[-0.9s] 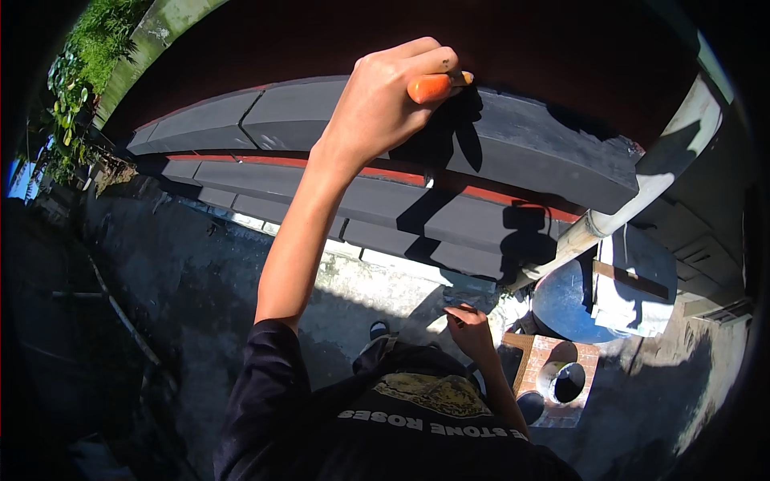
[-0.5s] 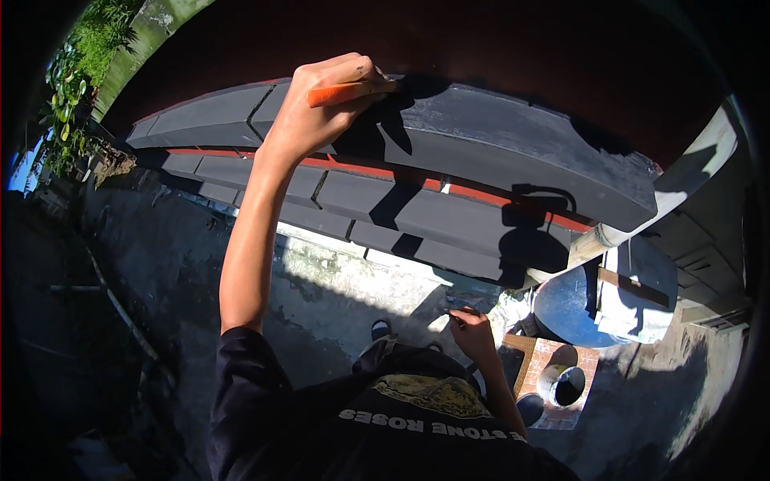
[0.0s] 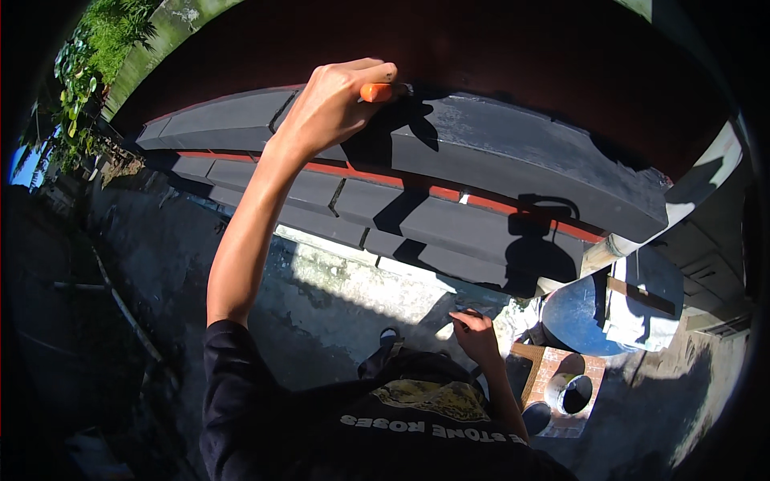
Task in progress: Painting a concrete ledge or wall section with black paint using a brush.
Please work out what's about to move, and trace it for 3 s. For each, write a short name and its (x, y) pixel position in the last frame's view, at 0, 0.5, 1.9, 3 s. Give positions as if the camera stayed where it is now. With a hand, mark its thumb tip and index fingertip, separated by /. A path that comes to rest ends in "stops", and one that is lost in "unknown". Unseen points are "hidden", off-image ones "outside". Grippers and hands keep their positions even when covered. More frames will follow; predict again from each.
orange-handled paintbrush: (384, 91) (386, 98) (275, 76) (335, 35)
left hand: (381, 97)/(387, 84) (390, 108)/(393, 92) (287, 90)/(281, 84) (339, 71)/(337, 65)
right hand: (457, 321)/(453, 314) (446, 319)/(442, 312) (435, 321)/(431, 309) (457, 332)/(452, 325)

